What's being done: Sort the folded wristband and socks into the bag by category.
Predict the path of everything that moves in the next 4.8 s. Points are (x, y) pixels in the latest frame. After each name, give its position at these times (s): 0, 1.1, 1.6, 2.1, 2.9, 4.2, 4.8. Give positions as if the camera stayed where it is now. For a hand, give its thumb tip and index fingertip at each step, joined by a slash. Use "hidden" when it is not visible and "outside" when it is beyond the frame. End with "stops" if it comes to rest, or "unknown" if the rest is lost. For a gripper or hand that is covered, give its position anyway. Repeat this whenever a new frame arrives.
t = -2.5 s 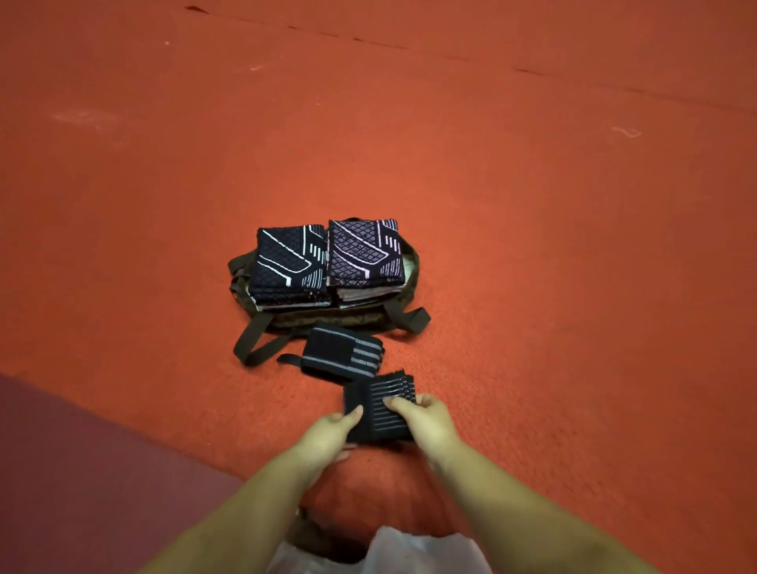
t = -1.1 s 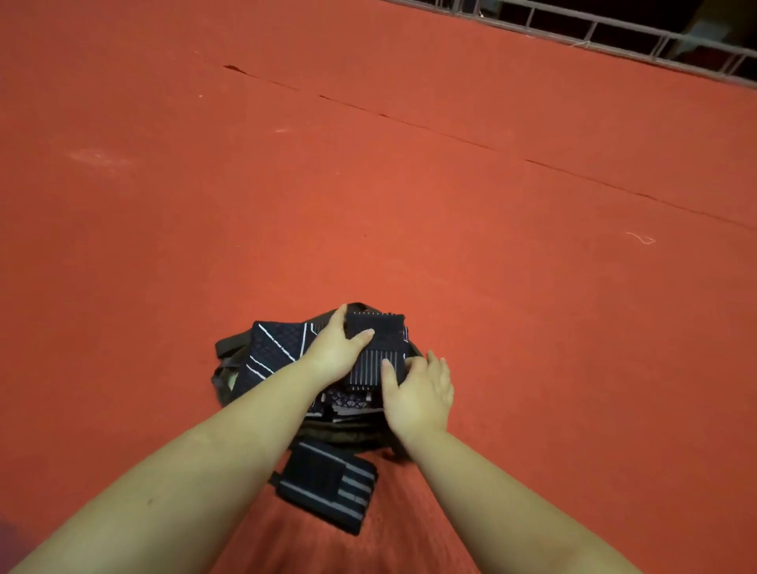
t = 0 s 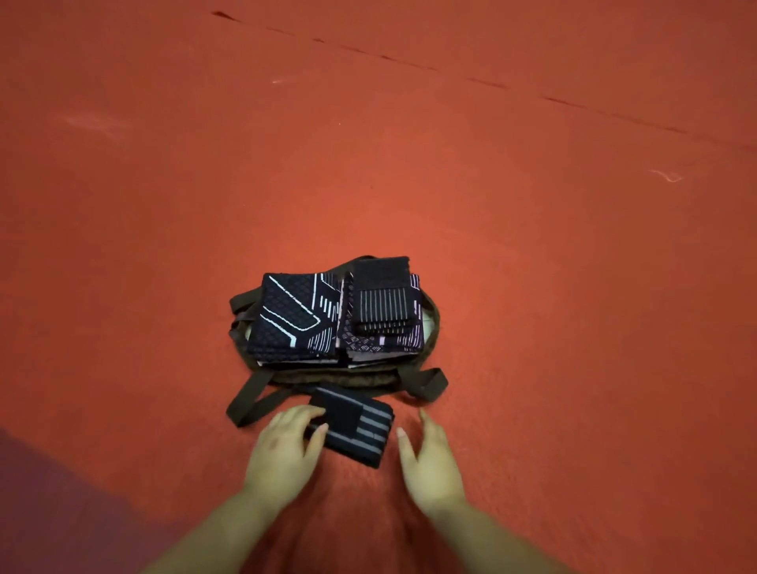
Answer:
black wristband with wide gray stripes: (351, 425) (417, 429) (373, 374) (294, 305) (293, 307) (284, 302) (290, 302)
leopard-print tote bag: (335, 353) (335, 353) (335, 353) (335, 353) (342, 342) (328, 325) (323, 321)
right hand: (397, 428)/(422, 404) (422, 461)/(447, 452) (374, 423)/(406, 370) (290, 336)/(330, 289) (258, 336)/(278, 284) (238, 348)/(280, 289) (237, 363)/(278, 282)

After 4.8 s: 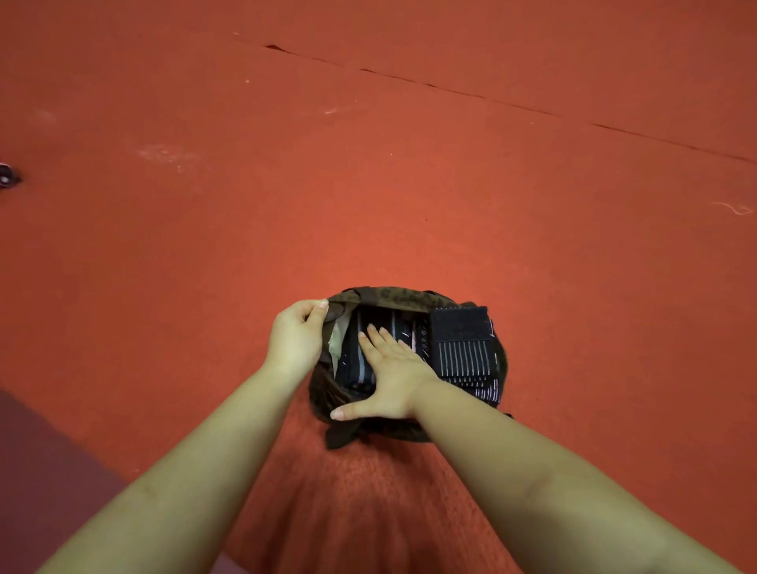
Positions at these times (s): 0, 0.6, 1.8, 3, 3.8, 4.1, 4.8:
folded black wrap with thin stripes: (462, 346) (460, 324) (454, 338) (719, 499) stops
black wristband with wide gray stripes: (371, 347) (584, 426) stops
leopard-print tote bag: (407, 369) (416, 368) (430, 369) (457, 393) outside outside (723, 516)
left hand: (320, 300)/(335, 309) (498, 359)/(489, 321) (486, 373)/(474, 341) (359, 303)/(335, 335) (582, 333)/(560, 364) (580, 354)/(553, 370) (629, 351)/(570, 358)
right hand: (332, 413)/(361, 327) (525, 355)/(530, 349) (550, 305)/(547, 324) (604, 330)/(608, 350) outside outside outside

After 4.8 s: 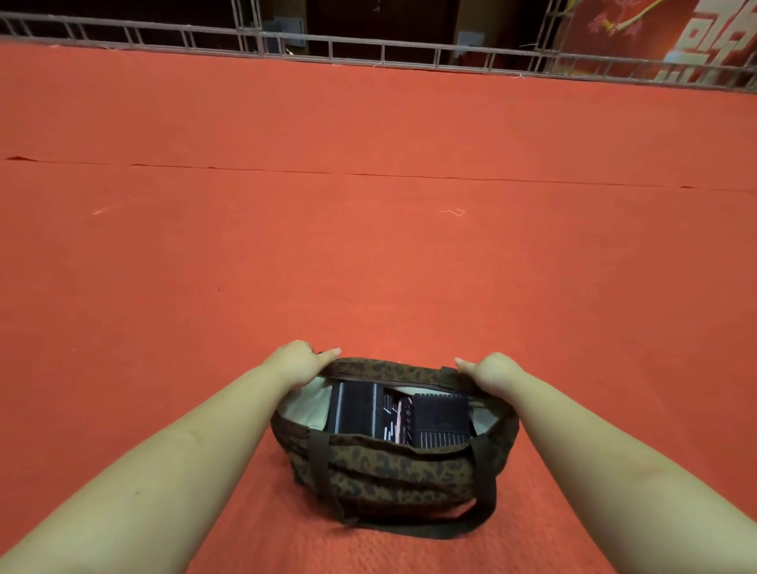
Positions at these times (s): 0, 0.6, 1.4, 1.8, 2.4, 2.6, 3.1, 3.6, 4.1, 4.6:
leopard-print tote bag: (394, 440) (390, 438) (391, 479) (389, 468) (390, 461) (390, 462) (389, 461) (387, 465) (389, 466) (396, 458)
left hand: (338, 346)/(312, 368) (350, 347)/(344, 348) (332, 394)/(332, 392) (315, 540)/(314, 546) (331, 481)/(317, 487) (323, 507)/(318, 516) (295, 559)/(303, 540) (299, 466)/(301, 482) (293, 425)/(323, 442) (304, 394)/(320, 423)
right hand: (458, 357)/(481, 375) (434, 358)/(447, 378) (484, 351)/(468, 372) (456, 544)/(485, 539) (483, 472)/(514, 482) (430, 503)/(458, 492) outside (477, 482)/(501, 475) (442, 449)/(439, 454) (473, 389)/(466, 414)

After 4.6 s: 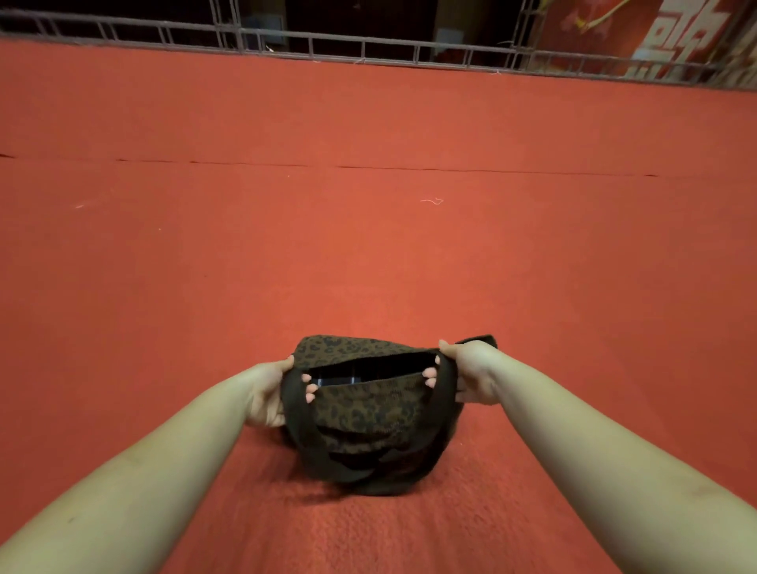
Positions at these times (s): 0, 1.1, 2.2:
leopard-print tote bag: (374, 405) (622, 418) outside
left hand: (289, 355)/(305, 378) (557, 311)/(573, 331) outside
right hand: (441, 342)/(434, 363) outside outside

